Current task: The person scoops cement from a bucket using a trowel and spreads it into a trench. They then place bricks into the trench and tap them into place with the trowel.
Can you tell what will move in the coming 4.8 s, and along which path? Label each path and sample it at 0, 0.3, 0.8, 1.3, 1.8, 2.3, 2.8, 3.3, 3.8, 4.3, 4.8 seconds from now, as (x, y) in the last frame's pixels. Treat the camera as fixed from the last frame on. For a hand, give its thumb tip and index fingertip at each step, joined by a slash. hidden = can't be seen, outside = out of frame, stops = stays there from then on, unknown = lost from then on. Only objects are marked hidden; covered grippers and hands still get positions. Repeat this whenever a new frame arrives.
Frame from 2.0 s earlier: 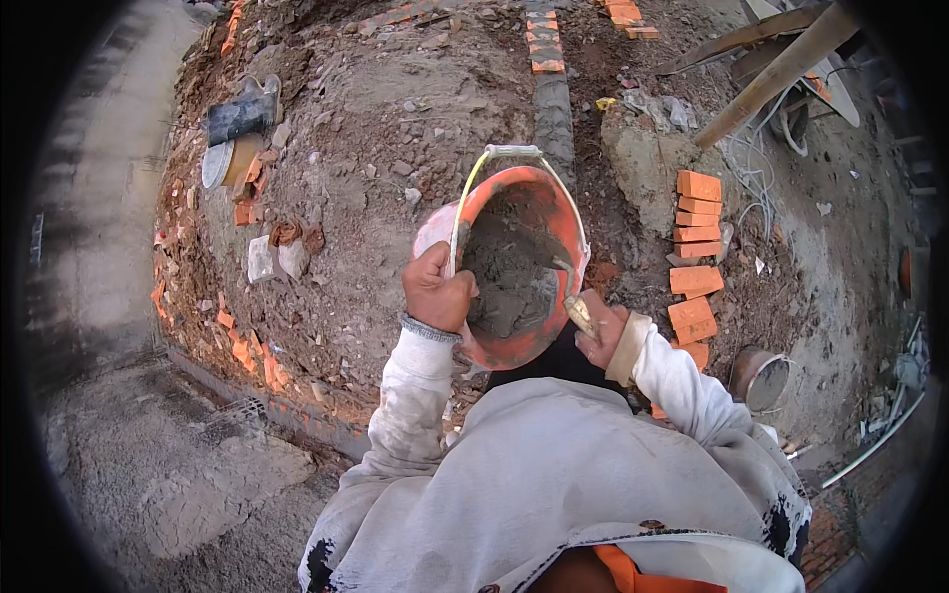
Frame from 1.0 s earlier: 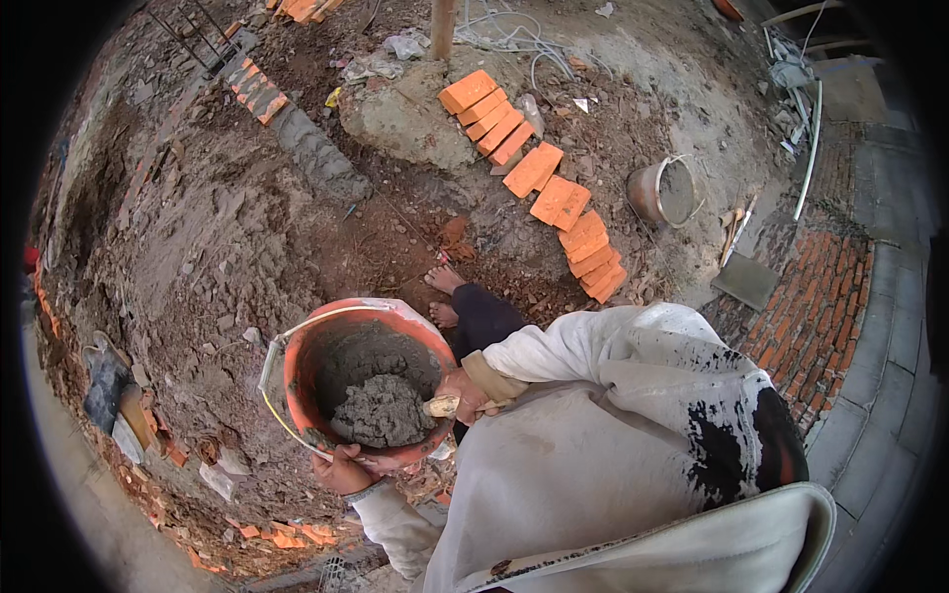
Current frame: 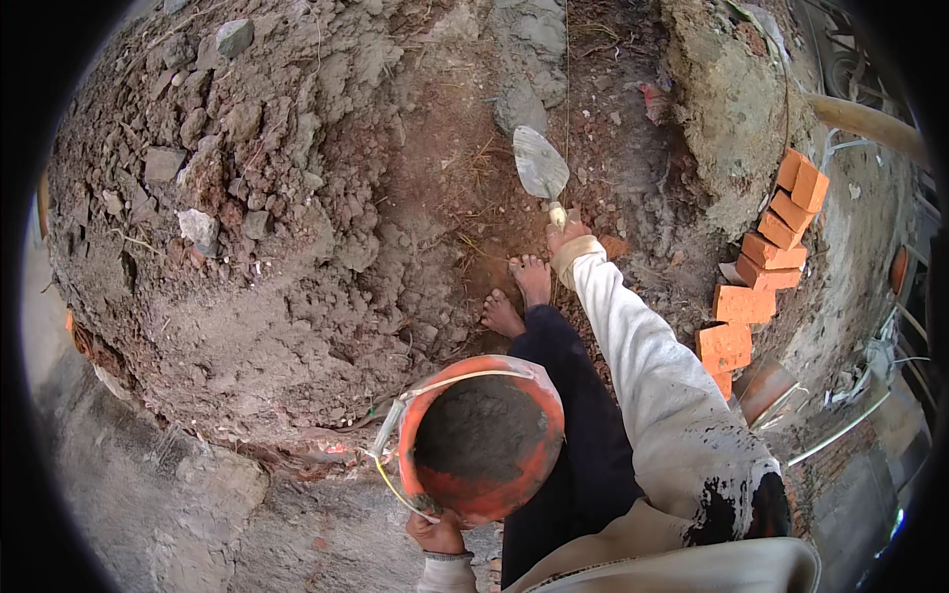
left hand: (447, 513)/(443, 513) (466, 490)/(461, 494) (461, 493)/(451, 492) (465, 491)/(461, 491) (462, 473)/(458, 473) (463, 491)/(465, 491) (467, 504)/(464, 501) (471, 446)/(463, 444) (479, 459)/(475, 448) (478, 462)/(475, 462) (476, 475)/(474, 472)
right hand: (549, 227)/(564, 215) (533, 146)/(548, 144) (523, 153)/(541, 152) (541, 168)/(549, 171) (602, 328)/(609, 307) (549, 477)/(536, 454) (546, 476)/(534, 446) (596, 262)/(611, 236) (551, 232)/(559, 197) (537, 215)/(544, 225) (533, 228)/(545, 232)

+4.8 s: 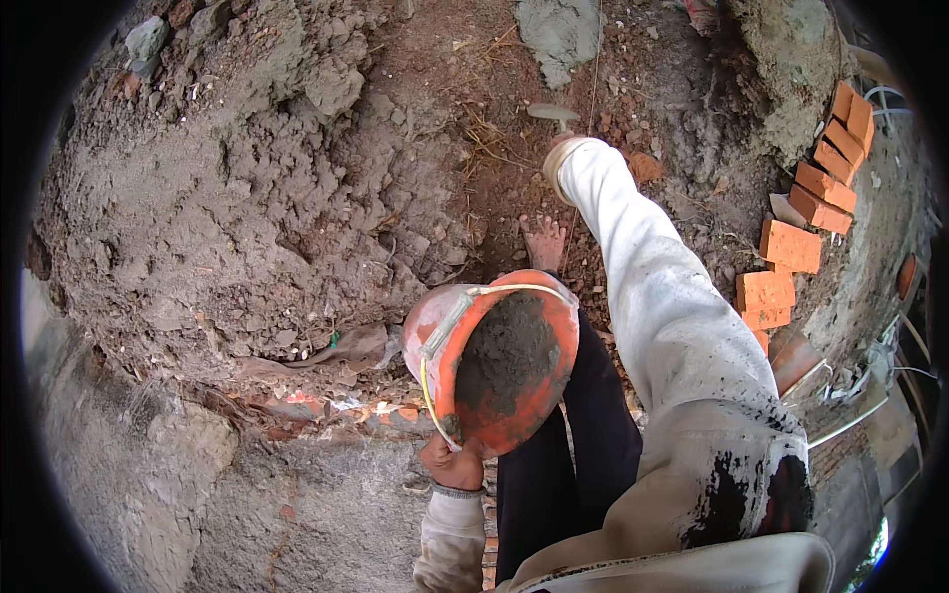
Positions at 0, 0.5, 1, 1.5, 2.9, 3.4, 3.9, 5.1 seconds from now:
left hand: (468, 439)/(466, 434) (474, 452)/(468, 450) (479, 450)/(477, 444) (497, 505)/(496, 516) (437, 446)/(419, 445) (470, 449)/(461, 439) (464, 464)/(459, 457) (460, 468)/(458, 462)
right hand: (549, 140)/(561, 150) (559, 191)/(568, 197) (662, 407)/(670, 369) (608, 360)/(599, 353) (627, 339)/(620, 291) (554, 177)/(565, 167) (561, 142)/(570, 128) (554, 194)/(564, 190)

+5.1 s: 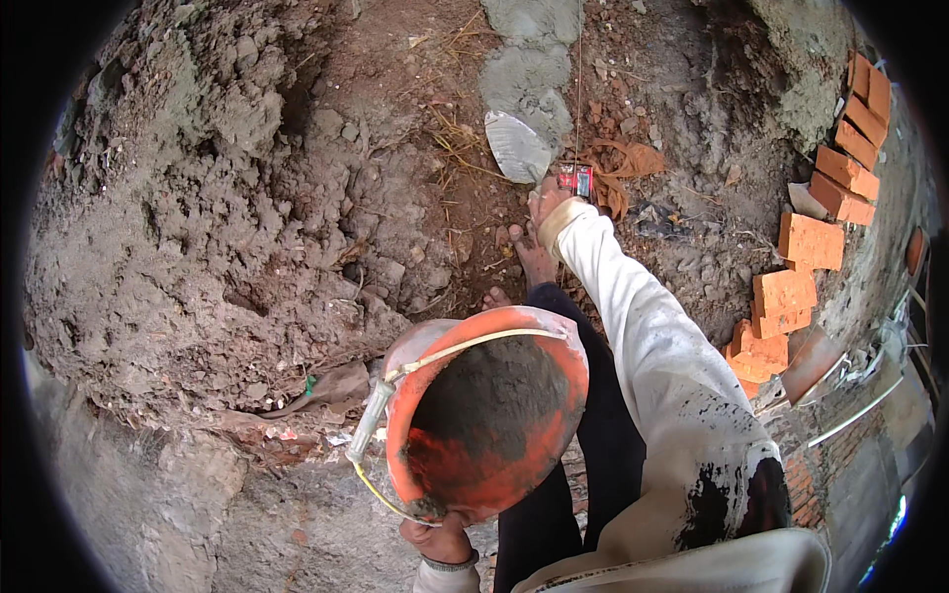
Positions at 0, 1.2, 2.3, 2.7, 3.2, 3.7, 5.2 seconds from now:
left hand: (453, 515)/(449, 510) (457, 521)/(454, 517) outside (365, 559)/(336, 548) (360, 568)/(329, 541) (406, 538)/(382, 515) (395, 478)/(399, 477)
right hand: (539, 198)/(550, 193) (582, 275)/(589, 257) (602, 537)/(595, 483) (677, 492)/(679, 440) (548, 266)/(561, 244) (569, 191)/(572, 196) (578, 389)/(584, 350)

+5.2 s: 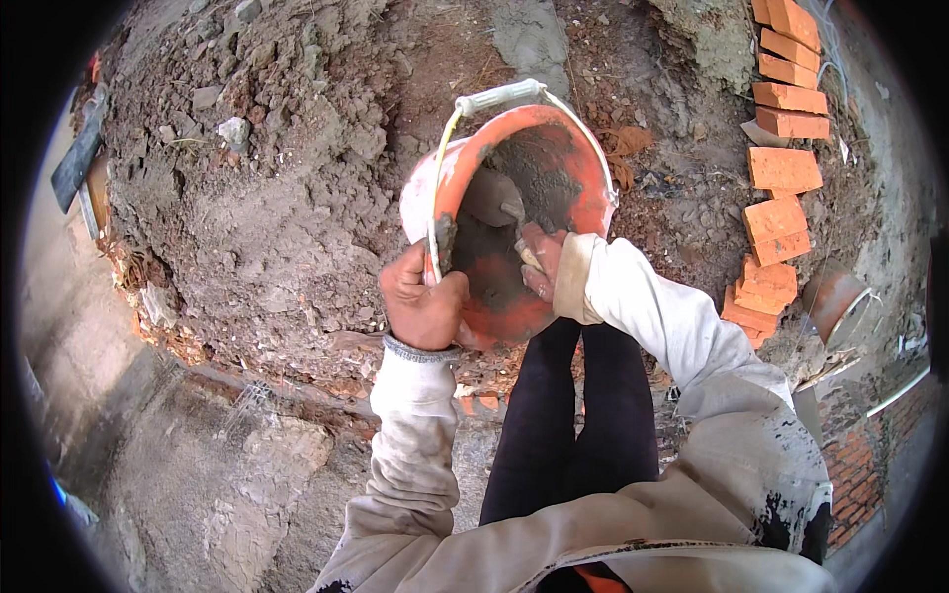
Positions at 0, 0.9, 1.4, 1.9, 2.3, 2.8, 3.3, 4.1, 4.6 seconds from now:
left hand: (451, 278)/(452, 270) (440, 443)/(404, 447) (377, 392)/(355, 367) (417, 414)/(399, 398) (427, 425)/(409, 409) (442, 418)/(434, 405) (435, 422)/(418, 401) (453, 411)/(444, 404) (447, 352)/(436, 353)
right hand: (565, 265)/(570, 245) (549, 352)/(522, 297) (538, 395)/(520, 343) (579, 263)/(592, 241) (629, 264)/(633, 245) (589, 214)/(602, 208) (561, 204)/(573, 207) (575, 239)/(587, 242) (594, 310)/(597, 280)

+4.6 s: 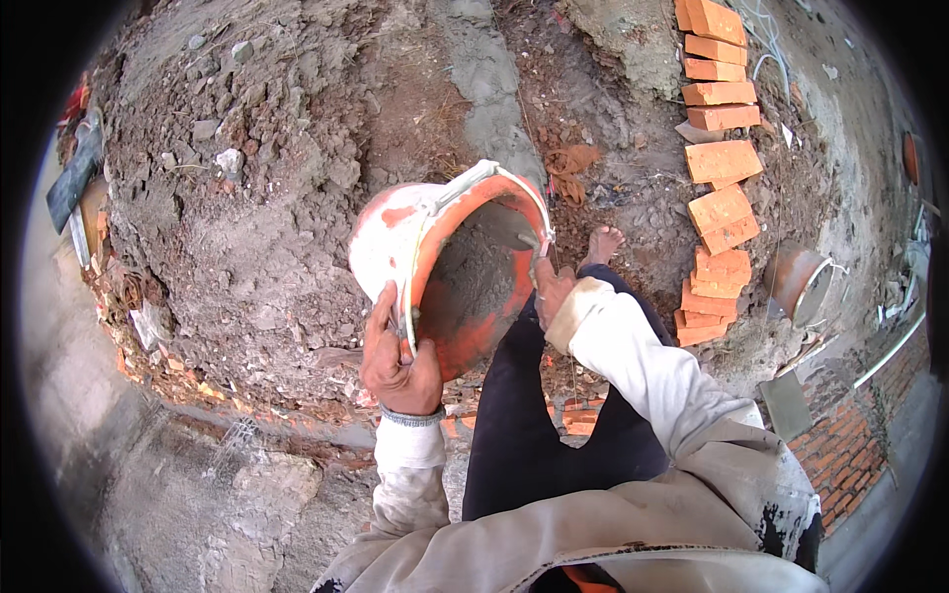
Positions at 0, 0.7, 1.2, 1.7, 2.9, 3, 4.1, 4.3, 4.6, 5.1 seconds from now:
left hand: (411, 346)/(401, 346) (338, 465)/(310, 481) unknown
right hand: (542, 308)/(541, 281) (514, 404)/(496, 375) (546, 512)/(560, 445) outside unknown

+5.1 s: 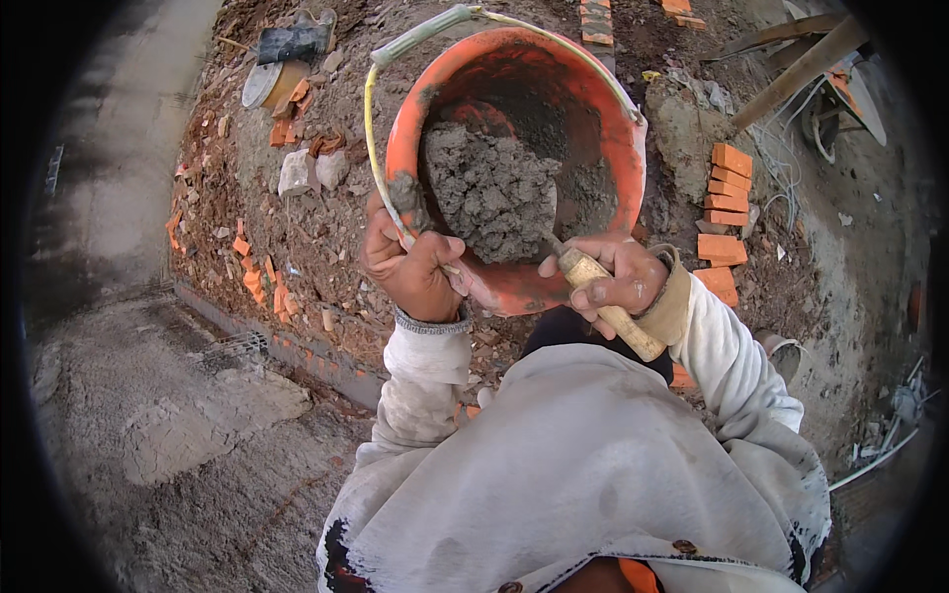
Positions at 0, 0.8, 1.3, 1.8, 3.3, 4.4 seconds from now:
left hand: (439, 240)/(409, 223) (428, 351)/(408, 331) (485, 341)/(473, 330) (482, 333)/(472, 322) (487, 331)/(478, 319) (492, 333)/(481, 319)
right hand: (581, 299)/(552, 278) (590, 290)/(597, 285) (593, 289)/(601, 289) (580, 293)/(586, 295) (598, 301)/(599, 285) (595, 300)/(598, 289)

